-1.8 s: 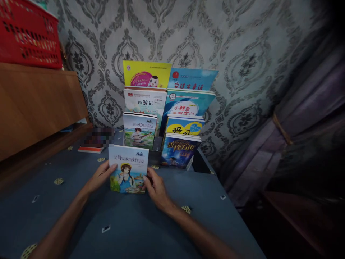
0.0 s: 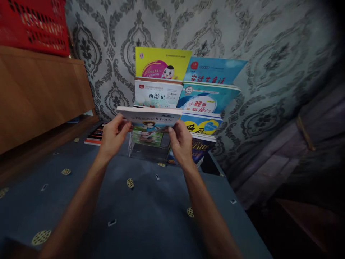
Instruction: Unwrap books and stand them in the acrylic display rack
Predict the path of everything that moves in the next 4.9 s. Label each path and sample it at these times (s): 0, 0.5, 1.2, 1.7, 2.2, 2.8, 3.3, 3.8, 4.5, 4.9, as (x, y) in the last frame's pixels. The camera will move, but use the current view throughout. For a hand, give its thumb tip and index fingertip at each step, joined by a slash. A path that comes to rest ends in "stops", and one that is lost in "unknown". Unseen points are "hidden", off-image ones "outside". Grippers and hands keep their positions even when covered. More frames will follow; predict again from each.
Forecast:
light blue book with girl in straw hat: (148, 121) (149, 124) (151, 123) (152, 121) (150, 126) (150, 126) (149, 127) (149, 126) (151, 128) (152, 128)
left hand: (133, 123)/(132, 123) (134, 125)/(133, 120) (137, 126)/(129, 105) (137, 114)/(138, 94) (133, 120)/(138, 103) (135, 122)/(140, 104) (135, 127)/(138, 123) stops
right hand: (169, 127)/(165, 122) (164, 130)/(162, 126) (165, 132)/(162, 126) (162, 132)/(162, 121) (160, 138)/(161, 133) (159, 135)/(163, 125) (159, 137)/(161, 130) (159, 137)/(160, 130) (159, 137)/(159, 132) (158, 138)/(158, 133)

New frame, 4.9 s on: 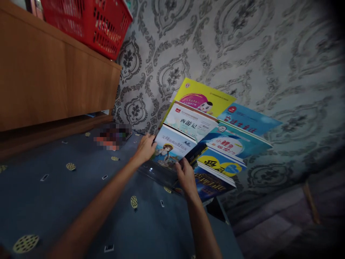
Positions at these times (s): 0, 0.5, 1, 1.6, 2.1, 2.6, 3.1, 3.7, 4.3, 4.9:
left hand: (155, 143)/(157, 140) (155, 143)/(157, 140) (154, 143)/(158, 141) (154, 127)/(156, 127) (151, 124)/(156, 124) (154, 127)/(161, 133) (152, 125)/(159, 132) (144, 120)/(150, 129) (130, 139)/(129, 137) (126, 143)/(128, 139)
right hand: (176, 161)/(175, 156) (174, 162)/(175, 157) (173, 163)/(176, 156) (173, 167)/(181, 156) (167, 185)/(172, 173) (163, 191)/(166, 181) (163, 190)/(166, 181) (162, 190)/(165, 181) (159, 190)/(157, 182) (160, 190)/(157, 185)

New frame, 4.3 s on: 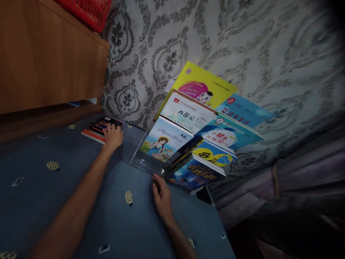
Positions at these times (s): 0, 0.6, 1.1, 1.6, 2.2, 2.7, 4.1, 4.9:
left hand: (122, 132)/(121, 129) (118, 136)/(120, 132) (163, 104)/(162, 104) (173, 107)/(168, 109) (171, 113)/(169, 111) (171, 112)/(170, 110) (142, 125)/(143, 125) (149, 137)/(152, 131)
right hand: (154, 183)/(152, 175) (155, 184)/(151, 178) (174, 168)/(169, 161) (199, 162)/(194, 153) (208, 112)/(205, 104) (204, 112)/(201, 105) (189, 159)/(187, 147) (166, 155)/(175, 145)

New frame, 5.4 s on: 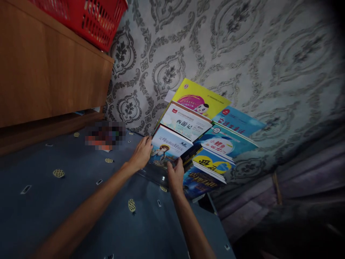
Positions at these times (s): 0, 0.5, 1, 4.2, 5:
left hand: (151, 145)/(154, 137) (151, 144)/(155, 135) (159, 137)/(159, 123) (137, 141)/(145, 137) (154, 124)/(155, 119)

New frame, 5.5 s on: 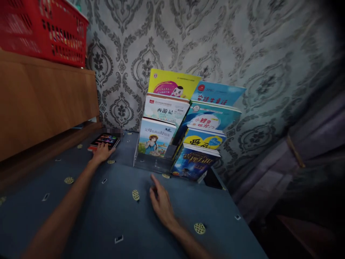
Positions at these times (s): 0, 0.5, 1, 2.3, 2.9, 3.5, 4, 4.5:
red and black Great Wall book: (105, 142) (104, 145) (107, 142) (105, 150) (103, 165) (117, 205) (153, 221) (180, 222)
left hand: (114, 146)/(109, 142) (112, 152)/(107, 146) (111, 150)/(108, 147) (110, 145)/(108, 141) (109, 161)/(106, 153) (119, 189)/(116, 176) (133, 210)/(127, 208) (155, 225)/(153, 222)
right hand: (151, 189)/(150, 174) (149, 193)/(146, 179) (149, 193)/(143, 181) (148, 193)/(140, 189) (147, 193)/(140, 189) (134, 221)/(129, 212) (163, 213)/(154, 208) (163, 225)/(154, 209)

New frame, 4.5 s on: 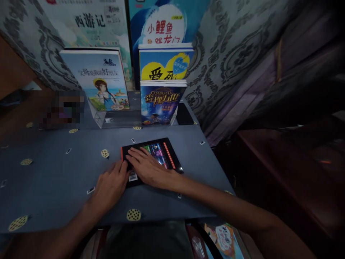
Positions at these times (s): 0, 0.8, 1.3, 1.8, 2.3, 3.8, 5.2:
red and black Great Wall book: (151, 161) (157, 162) (159, 162) (157, 163) (157, 163) (161, 163) (156, 147)
left hand: (126, 170)/(126, 168) (136, 161)/(138, 155) (126, 156)/(136, 148) (124, 157)/(135, 147) (125, 154)/(135, 141) (150, 177)/(150, 158) unknown
right hand: (134, 168)/(125, 159) (161, 162)/(165, 143) (136, 193)/(128, 184) (134, 168)/(127, 167) (133, 170)/(128, 168) (177, 153)/(168, 145) (187, 146)/(180, 143)

